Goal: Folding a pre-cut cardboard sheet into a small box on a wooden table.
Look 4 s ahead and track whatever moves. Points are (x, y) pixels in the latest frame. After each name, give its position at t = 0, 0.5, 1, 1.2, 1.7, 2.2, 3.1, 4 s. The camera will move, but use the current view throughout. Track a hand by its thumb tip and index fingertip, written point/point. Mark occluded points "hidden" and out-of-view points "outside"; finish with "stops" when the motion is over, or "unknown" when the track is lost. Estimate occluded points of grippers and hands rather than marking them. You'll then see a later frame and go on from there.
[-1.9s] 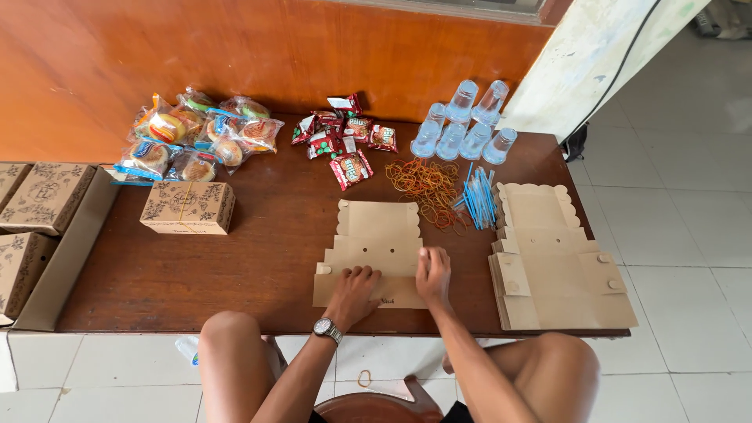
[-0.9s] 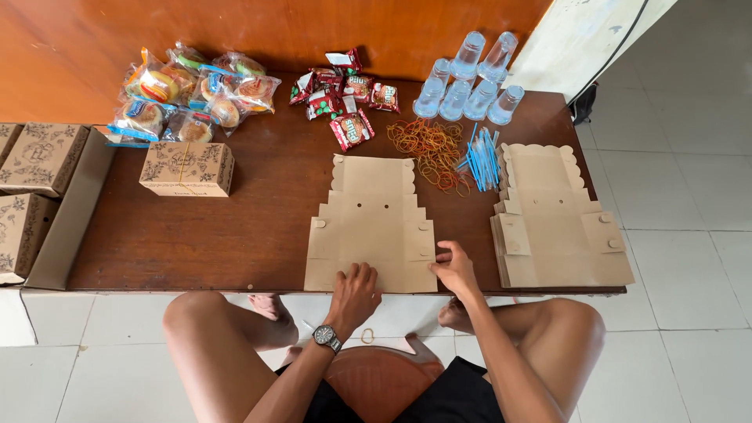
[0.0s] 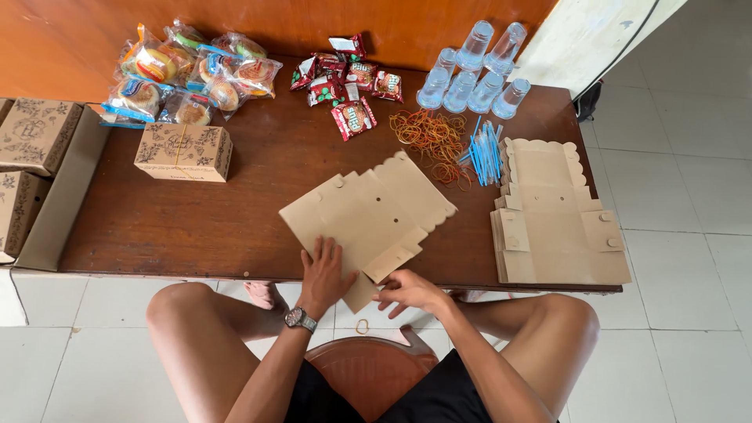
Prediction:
left hand: (355, 273)/(339, 250) (331, 259)/(331, 240) (317, 269)/(323, 246) (303, 290)/(314, 254) (306, 255)/(308, 250) (314, 248)/(303, 236) (313, 257)/(310, 253) (327, 278)/(329, 261)
right hand: (371, 301)/(375, 289) (404, 265)/(410, 247) (429, 275)/(436, 249) (431, 276)/(438, 249) (435, 268)/(439, 250) stops

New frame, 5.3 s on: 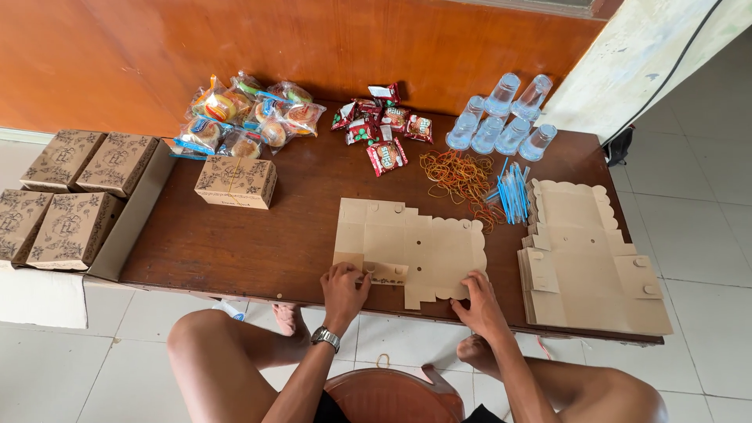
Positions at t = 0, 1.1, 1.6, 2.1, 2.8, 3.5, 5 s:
left hand: (368, 277)/(363, 281) (401, 282)/(377, 274) (394, 281)/(376, 273) (379, 279)/(374, 274) (354, 277)/(358, 276) (393, 297)/(400, 290) (434, 284)/(407, 278)

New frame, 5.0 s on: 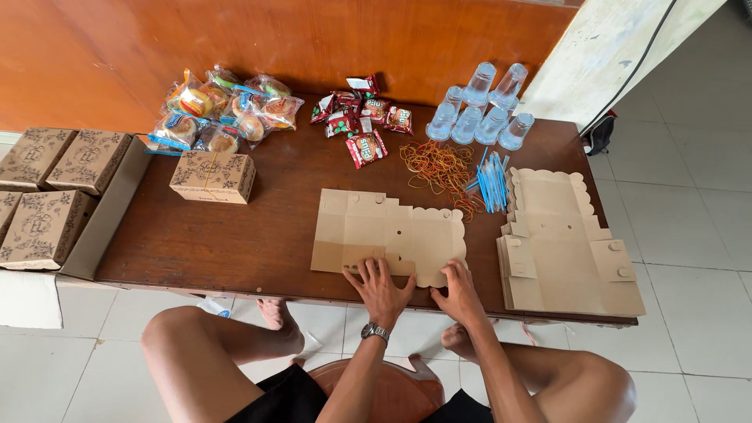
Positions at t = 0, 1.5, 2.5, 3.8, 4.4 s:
left hand: (413, 274)/(386, 269) (389, 281)/(394, 275) (415, 299)/(424, 280) (422, 299)/(432, 277) (406, 291)/(416, 277)
right hand: (434, 291)/(443, 275) (434, 274)/(444, 270) (428, 274)/(432, 272) (454, 277)/(453, 271) (454, 277)/(454, 271)

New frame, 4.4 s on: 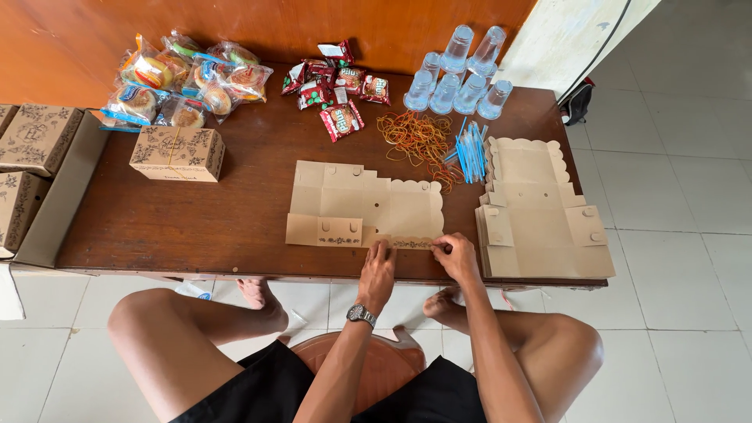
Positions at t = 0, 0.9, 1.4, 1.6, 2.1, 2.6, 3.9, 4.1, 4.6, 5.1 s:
flat pre-cut cardboard box sheet: (365, 211) (365, 213) (364, 213) (363, 213) (364, 211) (363, 212) (336, 217) (345, 221) (361, 215) (360, 215)
left hand: (386, 264)/(395, 250) (384, 265)/(392, 252) (386, 266)/(392, 252) (386, 266)/(392, 252) (390, 262)/(389, 253) (389, 266)/(389, 254) (341, 271)/(326, 267) (339, 275)/(325, 272) (345, 287)/(338, 266) (327, 285)/(321, 279)
right hand: (433, 248)/(433, 243) (442, 249)/(442, 245) (437, 248)/(441, 245) (438, 249)/(440, 246) (444, 249)/(441, 245) (448, 247)/(443, 244) (382, 284)/(384, 262) (386, 296)/(384, 271) (377, 289)/(379, 277) (376, 275)/(380, 277)

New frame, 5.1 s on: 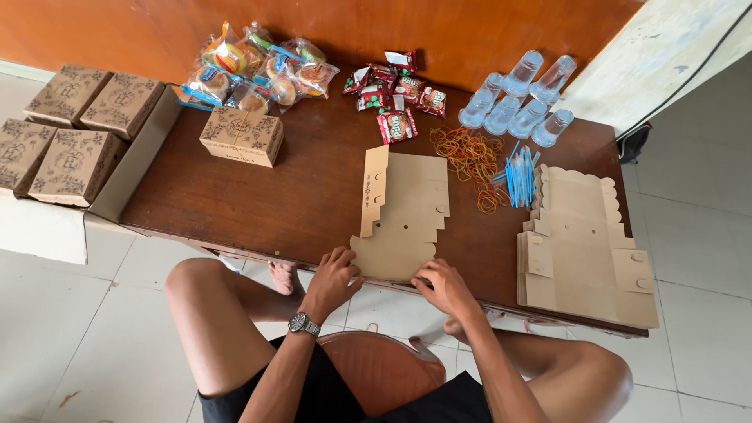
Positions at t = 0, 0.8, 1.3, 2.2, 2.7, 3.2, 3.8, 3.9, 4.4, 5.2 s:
left hand: (362, 283)/(357, 276) (358, 270)/(363, 261) (380, 282)/(383, 270) (372, 283)/(374, 269) (360, 280)/(362, 268) (368, 280)/(365, 269) (374, 279)/(374, 272) (366, 269)/(363, 267) (403, 296)/(408, 276) (411, 292)/(413, 276)
right hand: (414, 282)/(416, 285) (414, 276)/(416, 273) (403, 276)/(405, 270) (383, 293)/(385, 271) (400, 289)/(402, 278) (416, 289)/(419, 280) (420, 289)/(420, 277) (421, 284)/(423, 271) (427, 287)/(428, 278) (420, 287)/(418, 283)

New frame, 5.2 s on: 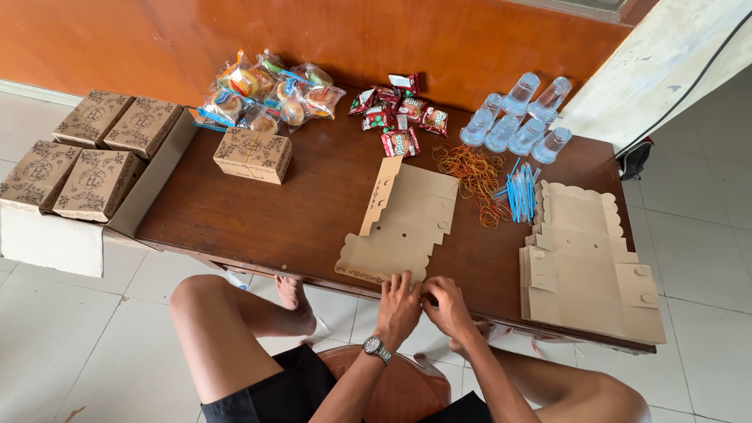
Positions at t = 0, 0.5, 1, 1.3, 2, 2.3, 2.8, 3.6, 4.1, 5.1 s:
flat pre-cut cardboard box sheet: (405, 227) (396, 231) (407, 249) (413, 251) stops
left hand: (414, 305)/(417, 289) (367, 310)/(373, 300) (334, 288)/(337, 285) (336, 285)/(341, 280) (342, 270)/(344, 261) (344, 269)/(342, 266) (339, 269)/(341, 268) (357, 286)/(351, 270) (357, 267)/(351, 266) (377, 288)/(378, 272)
right hand: (423, 300)/(421, 296) (409, 292)/(401, 275) (396, 293)/(395, 279) (398, 292)/(402, 278) (398, 289)/(402, 275) (398, 289)/(402, 274) (398, 289)/(402, 274) (398, 288)/(402, 274) (397, 290)/(399, 273) (402, 288)/(387, 268)

